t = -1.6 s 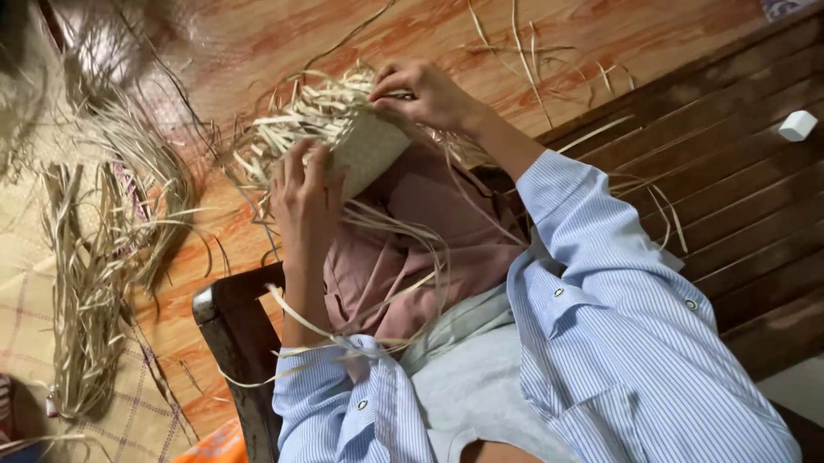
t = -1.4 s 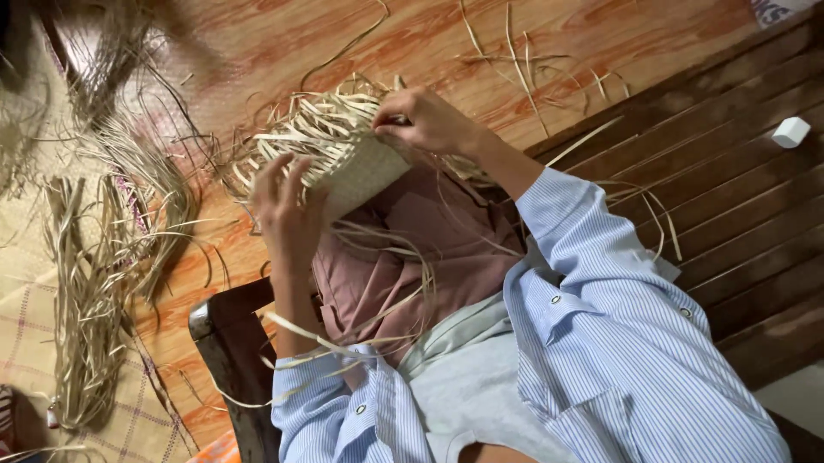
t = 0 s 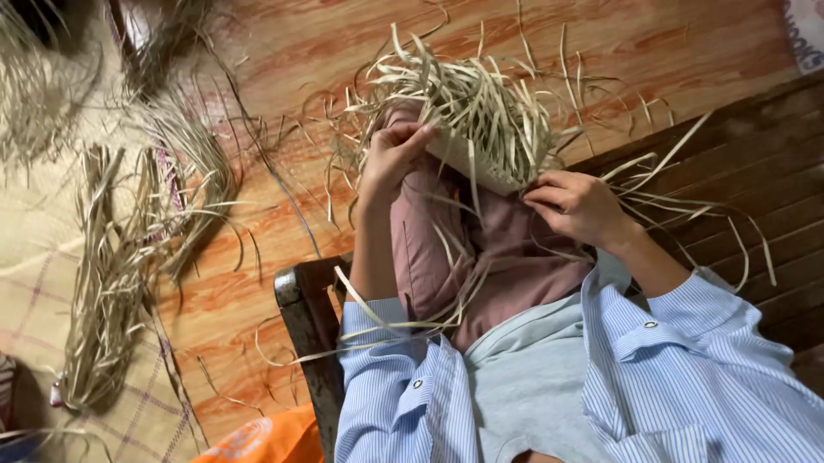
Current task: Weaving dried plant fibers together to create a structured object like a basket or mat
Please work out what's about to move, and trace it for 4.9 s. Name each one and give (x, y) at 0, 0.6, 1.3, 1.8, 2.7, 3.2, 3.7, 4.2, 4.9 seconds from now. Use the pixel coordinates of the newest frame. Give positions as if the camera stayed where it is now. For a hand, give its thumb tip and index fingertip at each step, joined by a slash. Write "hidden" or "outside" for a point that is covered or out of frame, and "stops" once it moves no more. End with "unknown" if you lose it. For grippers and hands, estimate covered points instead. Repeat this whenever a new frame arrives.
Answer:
partly woven straw basket: (474, 132) (469, 129) (468, 128) (461, 121) (475, 118) (472, 116) (475, 110) (480, 120) (464, 124)
left hand: (431, 126)/(434, 131) (421, 153)/(428, 161) (413, 183)/(416, 192) (428, 176)/(436, 185) (446, 164)/(450, 172) (437, 164)/(452, 178) (445, 164)/(458, 178) (443, 164)/(459, 176) (446, 175)/(455, 192)
right hand: (529, 203)/(530, 199) (479, 196)/(484, 181) (457, 232)/(472, 228) (449, 117)/(443, 110) (452, 270)/(457, 265) (454, 128)/(454, 132) (450, 179)/(461, 168) (471, 193)/(470, 186) (474, 129)/(475, 134)

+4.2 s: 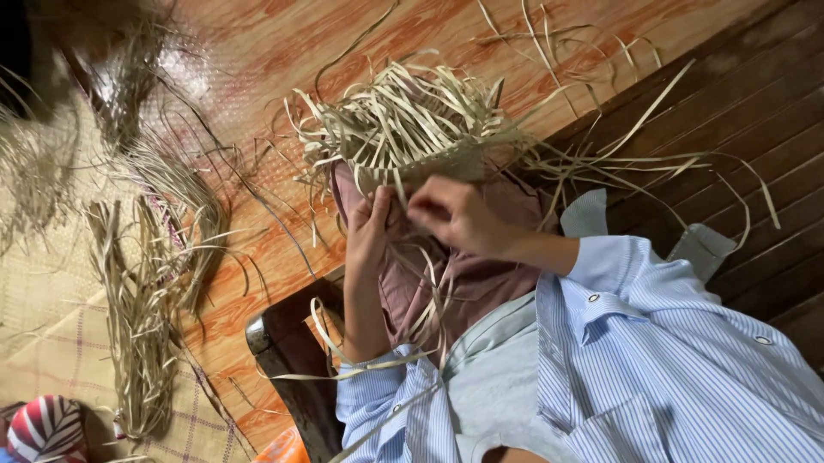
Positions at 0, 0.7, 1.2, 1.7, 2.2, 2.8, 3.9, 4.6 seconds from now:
left hand: (380, 188)/(400, 196) (386, 197)/(401, 212) (398, 206)/(411, 221) (406, 208)/(415, 221) (382, 196)/(416, 192) (415, 212)/(419, 219) (421, 205)/(436, 208) (430, 206)/(437, 210)
right hand: (409, 216)/(407, 209) (405, 144)/(410, 147) (378, 135)/(385, 132) (381, 152)/(378, 129) (432, 279)/(429, 281) (399, 166)/(393, 133) (515, 264)/(487, 266) (406, 126)/(411, 128)

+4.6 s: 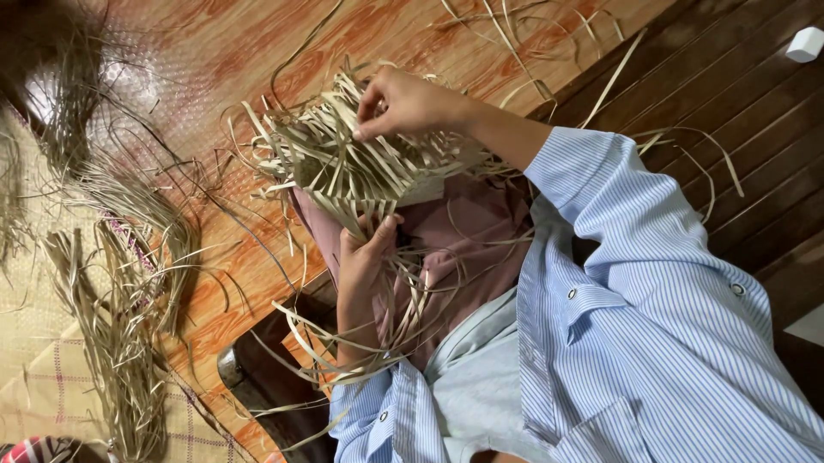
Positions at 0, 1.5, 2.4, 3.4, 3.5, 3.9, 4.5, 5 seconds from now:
partly woven straw basket: (363, 157) (376, 146) (359, 139) (323, 141) (319, 138) (321, 137) (317, 147) (322, 156)
left hand: (392, 219)/(400, 221) (408, 215)/(408, 212) (373, 181)/(382, 177) (346, 190)/(346, 182) (337, 186)/(334, 179) (326, 186)/(323, 183) (389, 181)/(391, 176) (406, 198)/(425, 206)
right hand: (356, 139)/(362, 140) (551, 202)/(535, 188) (413, 255)/(413, 253) (394, 78)/(374, 82) (401, 67)/(405, 99) (424, 71)/(386, 79) (430, 79)/(439, 80) (370, 150)/(374, 155)

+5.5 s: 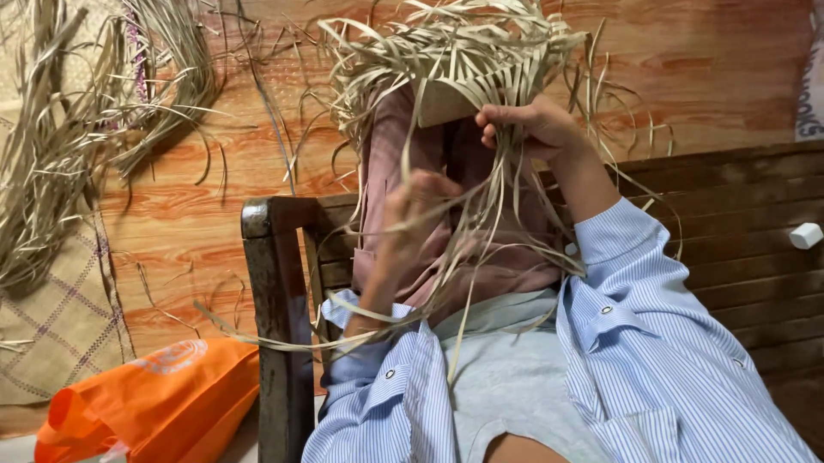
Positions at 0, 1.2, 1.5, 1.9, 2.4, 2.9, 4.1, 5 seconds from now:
partly woven straw basket: (461, 75) (462, 82) (470, 89) (484, 87) (493, 83) (477, 82) (492, 85) (481, 86)
left hand: (430, 175)/(459, 186) (513, 132)/(490, 142) (491, 146)/(502, 133) (499, 145)/(502, 143) (490, 139)/(491, 138) (466, 115)/(457, 110) (508, 119)/(494, 107) (496, 132)/(487, 129)
right hand: (488, 112)/(481, 121) (444, 179)/(445, 183) (561, 201)/(550, 179) (525, 107)/(523, 113) (524, 64)/(530, 62) (502, 95)/(496, 75) (503, 80)/(512, 82) (516, 82)/(482, 37)

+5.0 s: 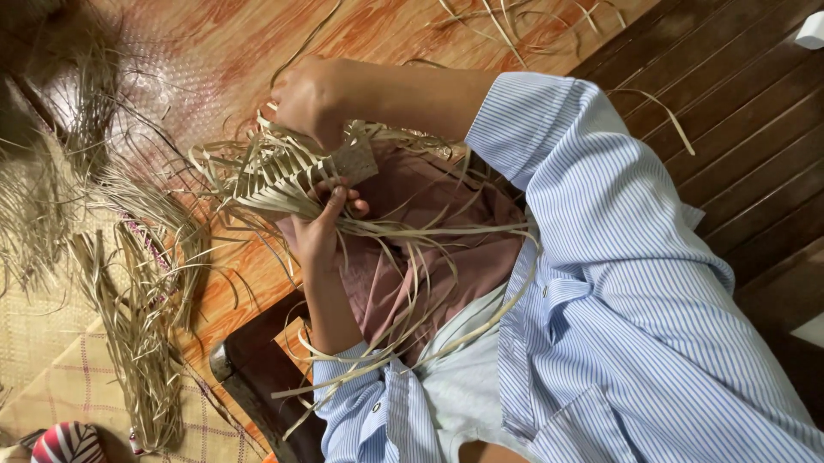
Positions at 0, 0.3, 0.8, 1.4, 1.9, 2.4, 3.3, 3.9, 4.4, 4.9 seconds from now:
partly woven straw basket: (304, 162) (303, 165) (296, 161) (296, 161) (310, 154) (305, 157) (325, 169) (319, 174) (329, 171) (318, 175)
left hand: (342, 188)/(337, 188) (341, 187)/(337, 185) (325, 178)/(328, 174) (324, 178)/(312, 180) (338, 187)/(307, 186) (328, 158)/(298, 143) (335, 161)/(332, 157) (319, 171)/(308, 157) (325, 171)/(323, 160) (329, 178)/(330, 170)
right hand: (328, 141)/(282, 122) (347, 159)/(318, 130) (324, 130)/(314, 123) (317, 134)/(291, 123) (336, 258)/(342, 179) (330, 240)/(346, 247) (696, 165)/(696, 148) (347, 166)/(343, 157) (355, 196)/(360, 185) (351, 177)/(349, 162)

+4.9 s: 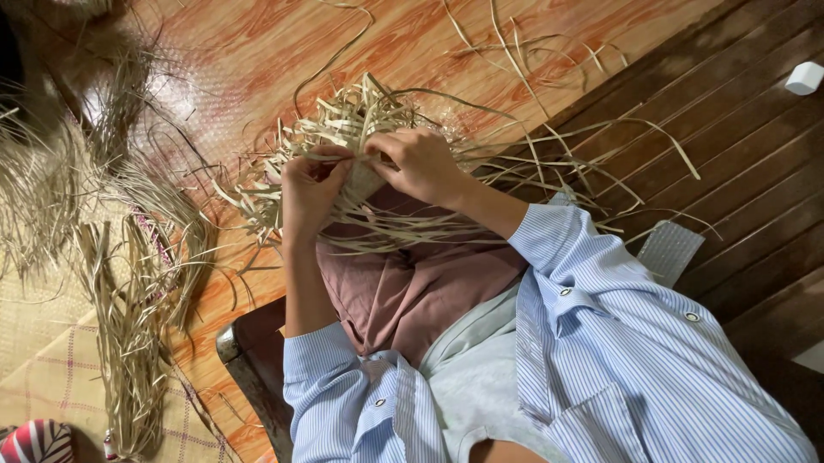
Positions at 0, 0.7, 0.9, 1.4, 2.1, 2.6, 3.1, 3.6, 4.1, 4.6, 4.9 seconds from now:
left hand: (353, 162)/(355, 154) (360, 171)/(352, 154) (361, 168)/(352, 151) (360, 168)/(347, 146) (363, 158)/(348, 151) (373, 163)/(374, 157) (351, 155)/(349, 158) (374, 151)/(368, 147) (373, 151)/(365, 140) (375, 154)/(367, 145) (379, 155)/(373, 145)
right hand: (371, 168)/(370, 153) (387, 175)/(377, 168) (378, 158)/(366, 151) (362, 163)/(361, 154) (361, 162)/(367, 159) (298, 13)/(277, 7) (349, 170)/(359, 158) (370, 146)/(377, 139) (372, 156)/(369, 137) (379, 172)/(393, 168) (380, 142)/(390, 137)

